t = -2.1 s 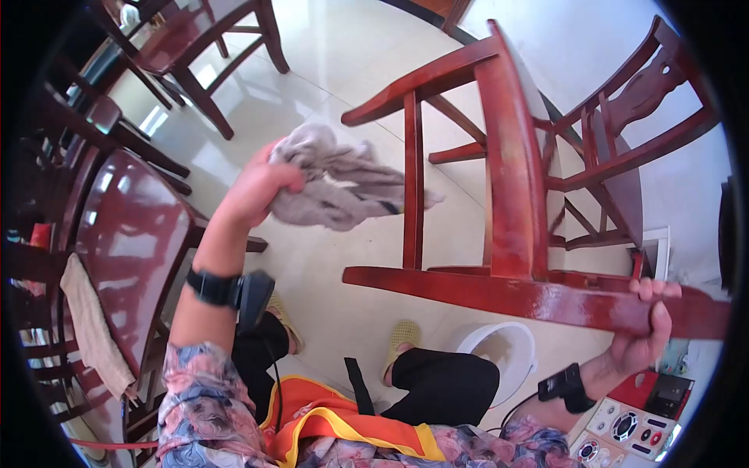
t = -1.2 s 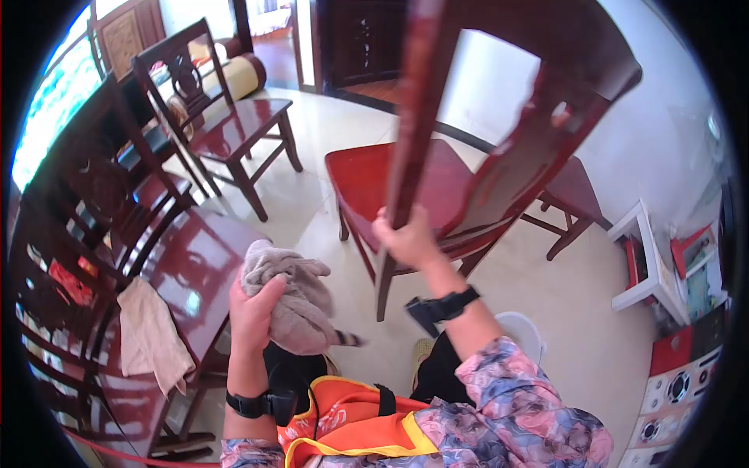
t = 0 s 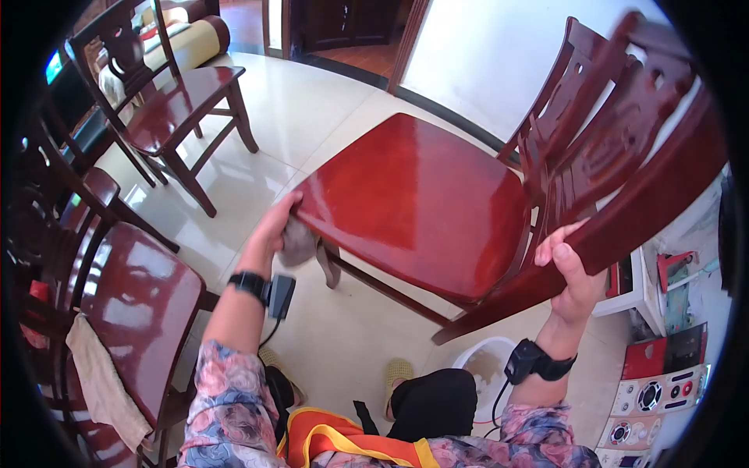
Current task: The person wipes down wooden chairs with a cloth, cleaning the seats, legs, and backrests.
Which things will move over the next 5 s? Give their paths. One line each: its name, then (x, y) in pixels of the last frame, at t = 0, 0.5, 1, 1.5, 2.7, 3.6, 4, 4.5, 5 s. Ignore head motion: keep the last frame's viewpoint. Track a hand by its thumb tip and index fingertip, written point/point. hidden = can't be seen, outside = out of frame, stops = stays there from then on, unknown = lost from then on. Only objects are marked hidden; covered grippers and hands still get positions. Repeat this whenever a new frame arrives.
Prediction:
red wooden chair: (439, 205) (414, 162) (417, 158) (441, 148) (472, 105) (459, 77) (451, 80) (445, 89) (445, 89)
grey cleaning cloth: (298, 243) (349, 304) (423, 291) (394, 221) (442, 182) (310, 258) (348, 253) (322, 274) (344, 371)
left hand: (299, 194)/(310, 201) (338, 262)/(342, 253) (439, 260)/(429, 239) (395, 182)/(395, 183) (444, 138)/(435, 139) (302, 246)/(303, 247) (313, 261)/(314, 261) (321, 275)/(319, 275) (331, 377)/(334, 367)
right hand: (564, 242)/(570, 224) (524, 51)/(540, 52) (533, 69)/(549, 69) (546, 83)/(554, 80) (493, 175)/(486, 144) (476, 105)/(477, 98) (475, 115)/(479, 98) (441, 195)/(441, 195) (422, 303)/(414, 290)

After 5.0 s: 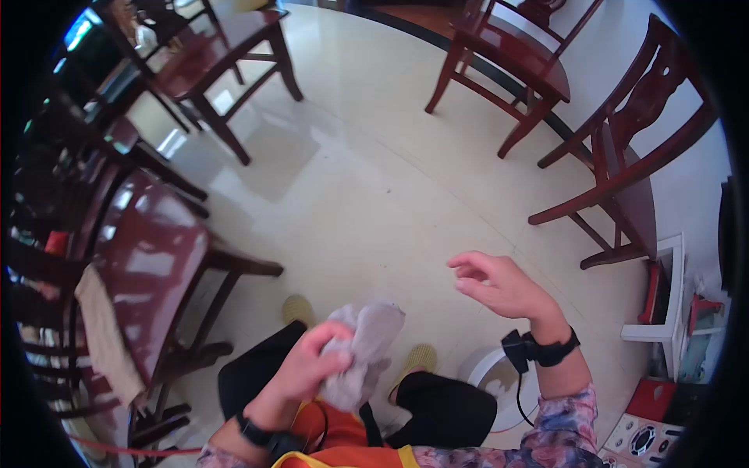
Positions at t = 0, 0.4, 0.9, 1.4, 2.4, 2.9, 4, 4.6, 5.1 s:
red wooden chair: (152, 234) (152, 234) (138, 251) (142, 264) (307, 350) (312, 330) (303, 347) stops
grey cleaning cloth: (360, 349) (278, 394) (152, 375) (128, 395) (235, 397) (305, 224) (383, 364) (243, 361) (406, 365)
beige towel: (108, 333) (108, 333) (108, 333) (100, 377) (109, 386) stops
left hand: (344, 354)/(350, 342) (257, 364)/(269, 358) (120, 362)/(123, 341) (105, 410)/(105, 399) (163, 342)/(157, 307) (325, 200)/(279, 172) (381, 392)/(393, 357) (257, 376)/(226, 353) (419, 378)/(407, 333)
right hand: (463, 283)/(456, 266) (342, 360)/(334, 336) (189, 226)/(213, 198) (204, 231)/(237, 222) (427, 341)/(441, 329) (420, 343)/(431, 338) (472, 319)/(476, 311) (462, 311)/(464, 301) (437, 383)/(466, 356)

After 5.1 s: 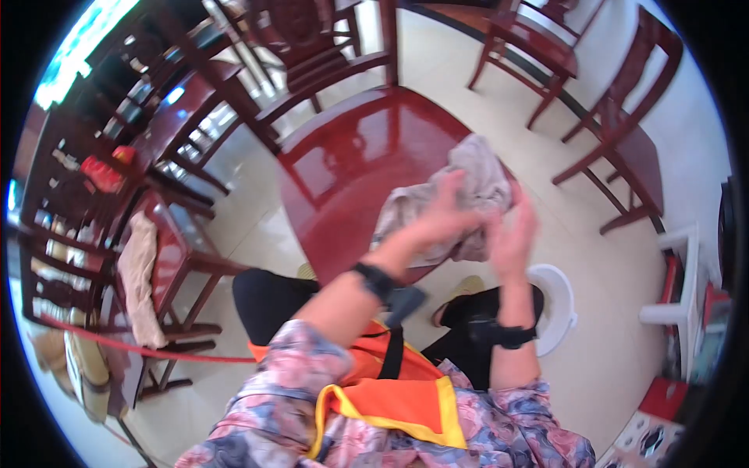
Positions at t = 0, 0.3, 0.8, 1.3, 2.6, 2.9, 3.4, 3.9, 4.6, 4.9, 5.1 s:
red wooden chair: (380, 170) (389, 183) (411, 176) (412, 166) (457, 160) (457, 164) (459, 167) (463, 162) (477, 160) stops
grey cleaning cloth: (456, 205) (426, 215) (502, 196) (495, 184) (519, 166) (483, 225) (465, 254) (515, 173) (491, 195) (479, 209) (478, 203)
left hand: (467, 212)/(457, 180) (316, 207)/(304, 188) (363, 205)/(345, 188) (369, 202)/(359, 185) (479, 190)/(485, 157) (478, 189)/(484, 158) (481, 189)/(487, 159) (477, 190)/(485, 159) (493, 195)/(483, 158) stops
right hand: (482, 210)/(502, 188) (392, 261)/(408, 232) (498, 199)/(512, 203) (479, 192)/(517, 186) (510, 173)/(517, 172) (490, 217)/(488, 210) (452, 272)/(456, 239) (511, 174)/(512, 175) (486, 194)/(487, 195) (490, 203)/(483, 199) (490, 202)/(485, 199)

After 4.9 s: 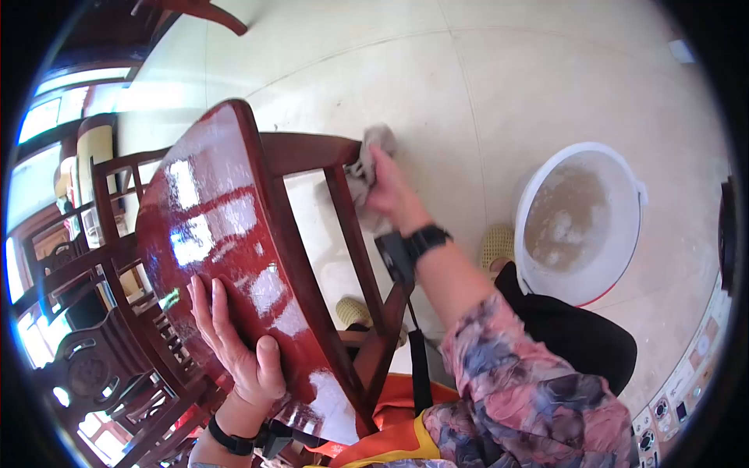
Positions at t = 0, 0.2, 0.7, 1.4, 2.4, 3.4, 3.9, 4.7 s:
red wooden chair: (234, 263) (234, 258) (224, 253) (235, 272) (239, 271) (256, 295) (252, 294) (253, 290)
grey cleaning cloth: (365, 170) (357, 161) (405, 94) (349, 166) (345, 208) (377, 331) (396, 323) (398, 296)
left hand: (268, 339)/(213, 283) (270, 341)/(214, 286) (269, 348)/(208, 289) (263, 330)/(213, 283) (263, 328)/(216, 285) stops
right hand: (369, 141)/(355, 151) (369, 139)/(358, 143) (308, 142)/(315, 152) (319, 198)/(322, 175) (333, 221)/(324, 194) (372, 340)/(368, 317) (391, 321)/(394, 312) (411, 284)/(393, 293)

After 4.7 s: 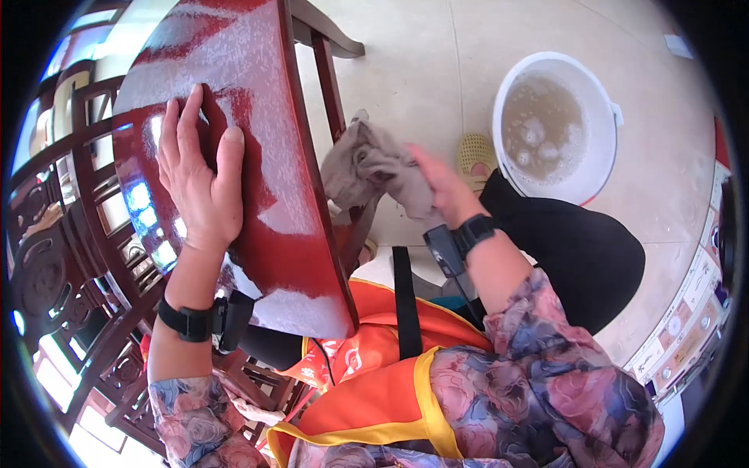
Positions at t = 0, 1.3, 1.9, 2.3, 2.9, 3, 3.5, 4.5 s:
red wooden chair: (222, 158) (223, 158) (208, 156) (193, 170) stops
grey cleaning cloth: (372, 170) (382, 258) (373, 266) (319, 387) (308, 229) (293, 217) (238, 232) (337, 184)
left hand: (233, 134)/(199, 89) (234, 131)/(193, 92) (238, 160)/(214, 128) (306, 370)/(305, 329) (308, 220)/(293, 209) (307, 212)/(285, 205) (217, 217)/(233, 225) (344, 177)/(344, 181)
right hand: (387, 155)/(368, 168) (355, 227)/(341, 233) (365, 282)/(375, 261) (285, 420)/(284, 403) (262, 279)/(247, 266) (263, 275)/(248, 260) (264, 275)/(249, 257) (271, 275)/(256, 250)

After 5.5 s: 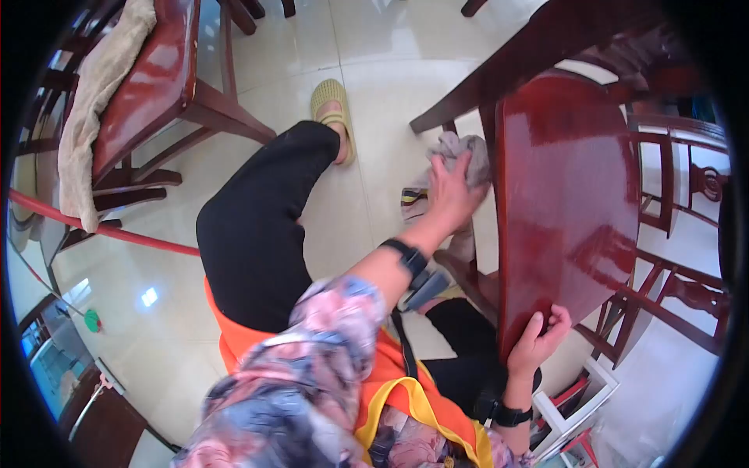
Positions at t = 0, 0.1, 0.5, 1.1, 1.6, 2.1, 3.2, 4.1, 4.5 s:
grey cleaning cloth: (451, 175) (452, 143) (453, 138) (490, 280) (482, 19) (445, 118) hidden hidden hidden
left hand: (480, 185)/(462, 156) (481, 153)/(458, 131) (449, 106)/(447, 103) (491, 304)/(481, 262) (547, 70)/(529, 42) (465, 120)/(458, 126) unknown
right hand: (538, 317)/(554, 308) (537, 318)/(554, 308) (538, 316)/(554, 306) (539, 315)/(554, 306) (522, 329)/(547, 297) (547, 328)/(564, 300) (553, 328)/(572, 305) (547, 340)/(564, 320) (550, 343)/(568, 323)

